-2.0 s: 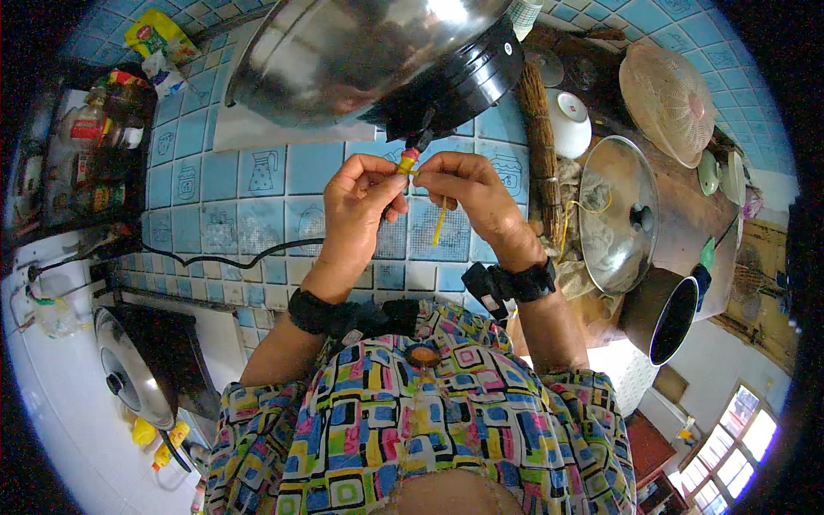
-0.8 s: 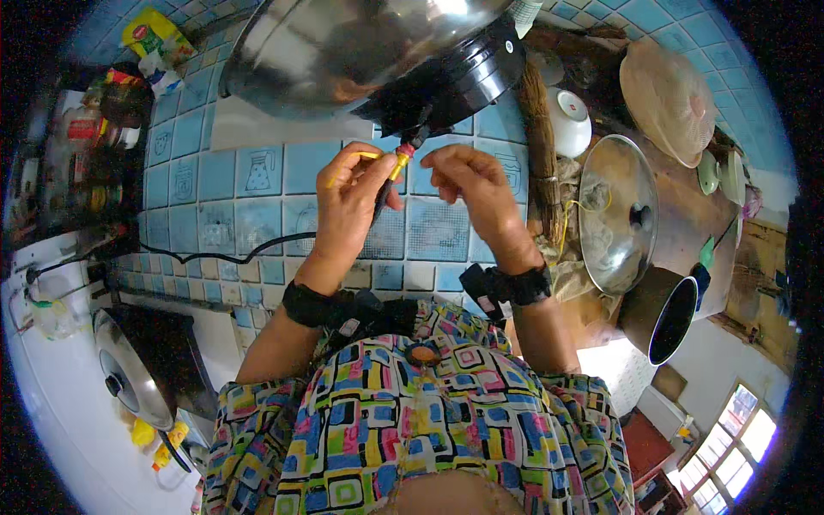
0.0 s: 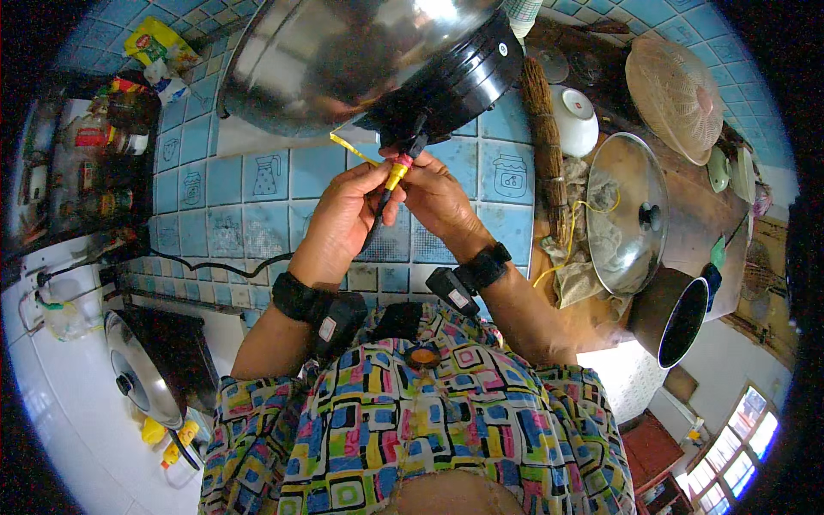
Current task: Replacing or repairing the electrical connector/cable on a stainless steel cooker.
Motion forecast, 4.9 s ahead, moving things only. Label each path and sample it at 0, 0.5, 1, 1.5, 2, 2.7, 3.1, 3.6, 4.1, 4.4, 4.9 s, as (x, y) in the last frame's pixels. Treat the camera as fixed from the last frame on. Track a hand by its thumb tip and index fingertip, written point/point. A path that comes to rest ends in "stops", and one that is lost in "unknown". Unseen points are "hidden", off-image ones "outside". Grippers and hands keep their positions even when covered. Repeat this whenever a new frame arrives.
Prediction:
black power cord with plug: (413, 145) (415, 145) (413, 156) (410, 164) (404, 161) (404, 155) (404, 157) (407, 154) (381, 222) (377, 226) (400, 152)
short yellow tape strip: (376, 165) (391, 170) (397, 184) (392, 191) (386, 190) (387, 185) stops
left hand: (381, 161)/(401, 165) (380, 159)/(395, 161) (381, 172)/(400, 173) (374, 183)/(396, 189) (368, 179)/(387, 179) (371, 169)/(392, 169) (369, 173)/(388, 173) (373, 173)/(387, 170) (365, 173)/(380, 172) (360, 170)/(374, 171) (365, 169)/(384, 170)
right hand: (403, 168)/(384, 154) (391, 167)/(374, 155) (395, 180)/(390, 170) (404, 194)/(402, 188) (406, 200)/(406, 194) (398, 196)/(400, 184) (394, 183)/(398, 187) (393, 183)/(405, 181) (388, 179)/(393, 174) (385, 179)/(390, 172) (398, 186)/(397, 187)

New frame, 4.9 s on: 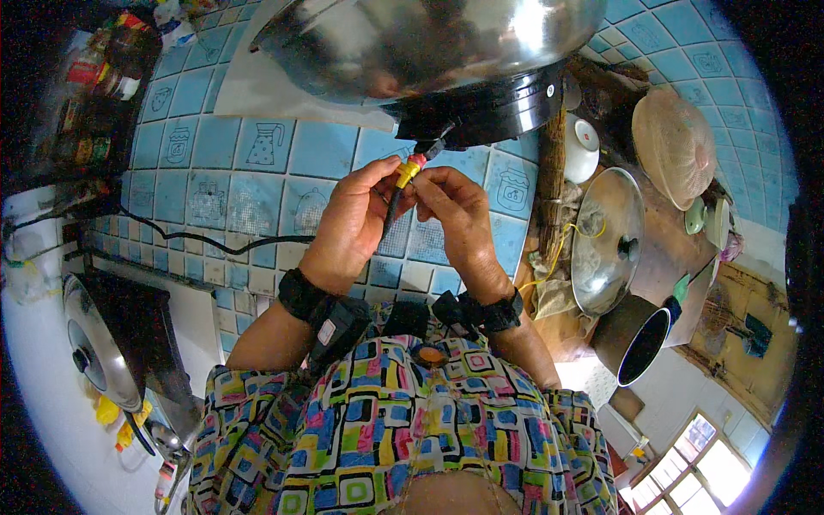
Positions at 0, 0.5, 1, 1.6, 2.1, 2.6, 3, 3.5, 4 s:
left hand: (390, 158)/(406, 162) (384, 159)/(401, 161) (397, 159)/(405, 165) (398, 161)/(399, 162) (405, 163)/(397, 167) (403, 170)/(393, 170) (396, 177)/(392, 169) (392, 172)/(388, 169) (402, 159)/(390, 164)

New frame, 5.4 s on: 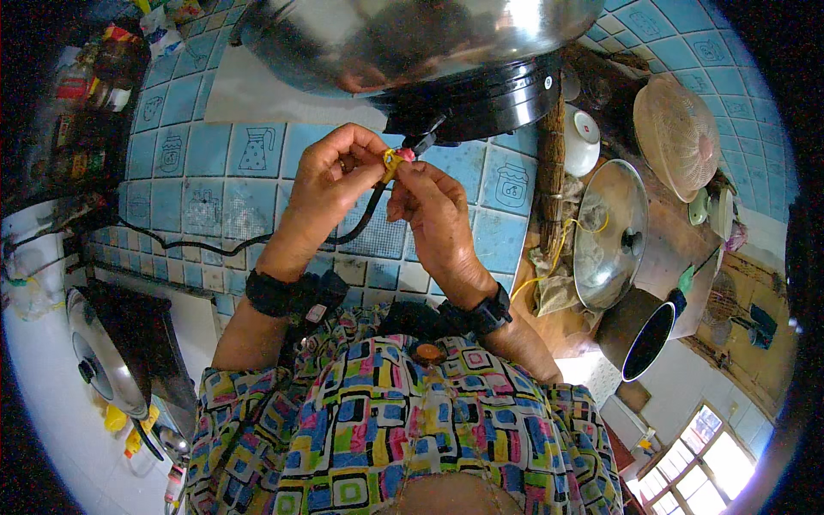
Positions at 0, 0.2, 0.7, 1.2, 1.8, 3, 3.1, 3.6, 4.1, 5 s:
left hand: (388, 162)/(384, 158) (386, 159)/(385, 155) (384, 159)/(381, 161) (386, 160)/(383, 166) (372, 165)/(378, 175) (382, 168)/(385, 170) (386, 170)/(389, 174) (378, 164)/(382, 173) (387, 172)/(386, 173) (404, 177)/(403, 173)
right hand: (408, 167)/(394, 177) (409, 168)/(396, 180) (409, 169)/(396, 179) (399, 176)/(393, 179) (397, 181)/(390, 187) (397, 179)/(393, 184) (401, 179)/(396, 185) (400, 171)/(395, 170) (399, 166)/(388, 175) (394, 174)/(387, 186)

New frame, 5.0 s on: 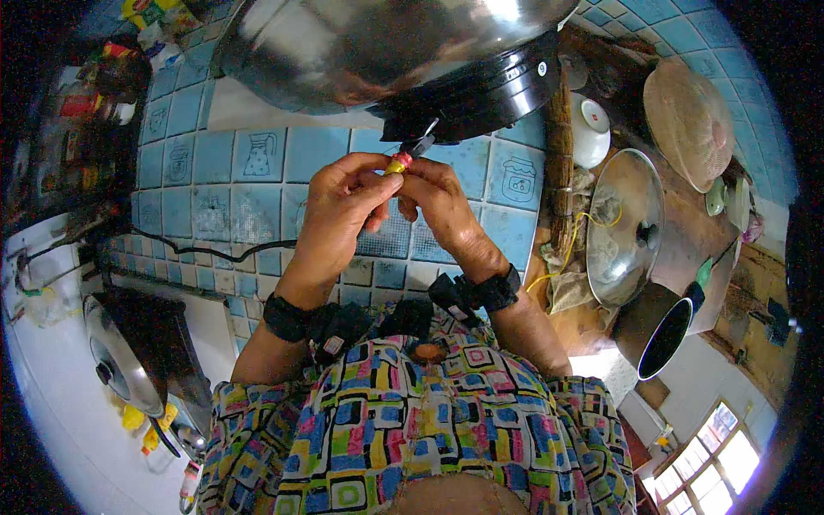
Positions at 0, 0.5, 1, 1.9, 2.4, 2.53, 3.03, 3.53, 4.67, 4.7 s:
black power cord with plug: (416, 147) (421, 149) (423, 142) (423, 146) (426, 150) (427, 149) (429, 143) (431, 140) stops
short yellow tape strip: (395, 167) (401, 168) (399, 168) (404, 165) (408, 168) (409, 167) (411, 163) (410, 169) (417, 163) (416, 164)
left hand: (400, 178)/(400, 173) (405, 178)/(406, 175) (396, 162)/(405, 171) (408, 163)/(404, 182) (408, 172)/(411, 181) (410, 173)/(413, 181) (417, 170)/(414, 175) (406, 163)/(415, 172) (417, 168)/(420, 165) (418, 168)/(420, 165)
right hand: (394, 175)/(388, 186) (397, 183)/(390, 190) (399, 179)/(399, 172) (410, 184)/(413, 205) (411, 188)/(410, 206) (412, 189)/(408, 204) (416, 188)/(412, 204) (418, 188)/(416, 210) (427, 182)/(428, 208) (427, 182)/(428, 208)

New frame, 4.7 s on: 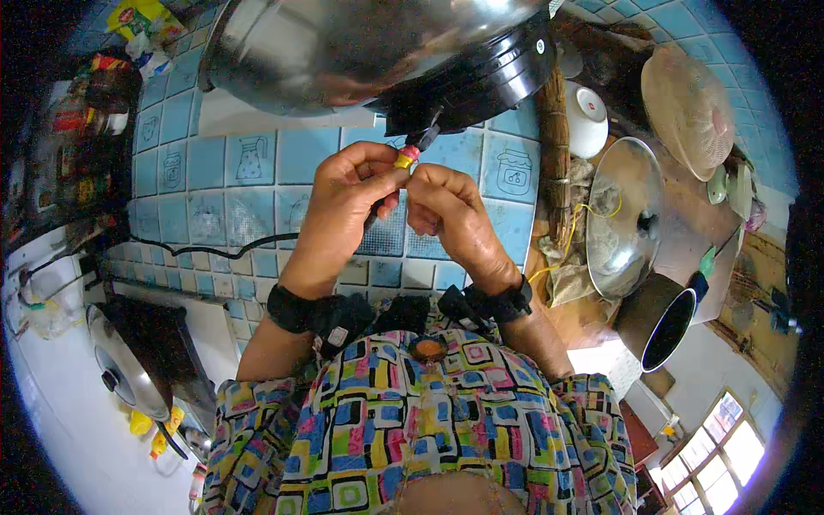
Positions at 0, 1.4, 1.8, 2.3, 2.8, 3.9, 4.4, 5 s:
long yellow tape strip: (586, 206) (586, 206) (586, 206) (586, 206) (586, 206) (582, 203) (587, 196) (425, 208)
left hand: (405, 166)/(407, 163) (397, 173)/(388, 161) (392, 166)/(391, 162) (396, 159)/(388, 161) (387, 155)/(380, 158) (380, 147)/(382, 146) (385, 152)/(386, 150) (397, 157)/(401, 148)
right hand: (415, 180)/(417, 206) (394, 175)/(398, 183) (402, 163)/(398, 172) (423, 177)/(416, 200) (447, 192)/(443, 212) (617, 197)/(619, 200) (621, 184)/(618, 184) (415, 161)/(413, 156)

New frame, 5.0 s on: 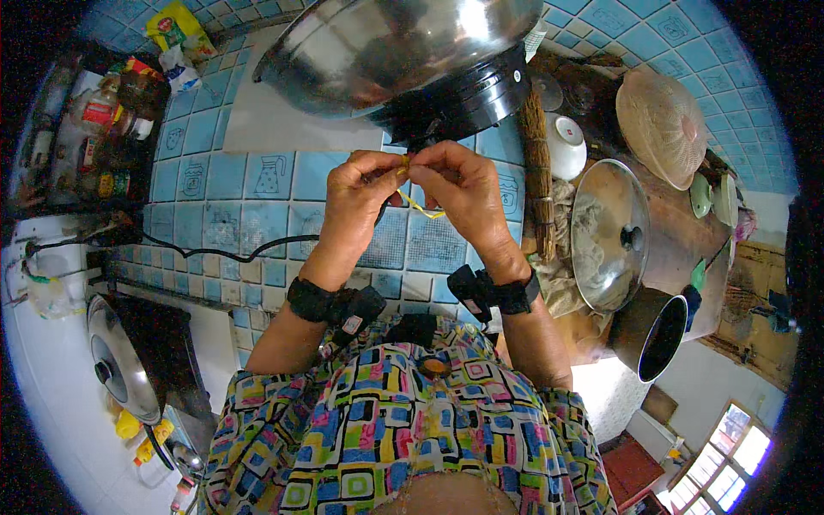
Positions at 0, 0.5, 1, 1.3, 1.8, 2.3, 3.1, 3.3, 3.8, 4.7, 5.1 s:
black power cord with plug: (418, 143) (383, 214) (380, 213) (418, 148) stops
long yellow tape strip: (425, 210) (429, 206) (424, 206) (420, 207) (433, 214) (426, 225) (421, 219) (440, 181) (398, 145) (363, 198) (387, 225)
left hand: (402, 169)/(405, 164) (406, 174)/(412, 165) (408, 176)/(412, 167) (403, 172)/(408, 172) (409, 183)/(404, 178) (407, 177)/(398, 172) (398, 186)/(392, 182) (393, 187)/(388, 184) (388, 166)/(384, 164) (382, 164)/(386, 163) (390, 170)/(386, 166)
right hand: (417, 171)/(415, 168) (418, 173)/(416, 164) (418, 169)/(418, 163) (424, 176)/(424, 167) (421, 168)/(423, 159) (419, 179)/(421, 175) (419, 175)/(417, 178) (428, 175)/(424, 178) (417, 185)/(422, 178) (413, 191)/(408, 181) (415, 181)/(413, 173)

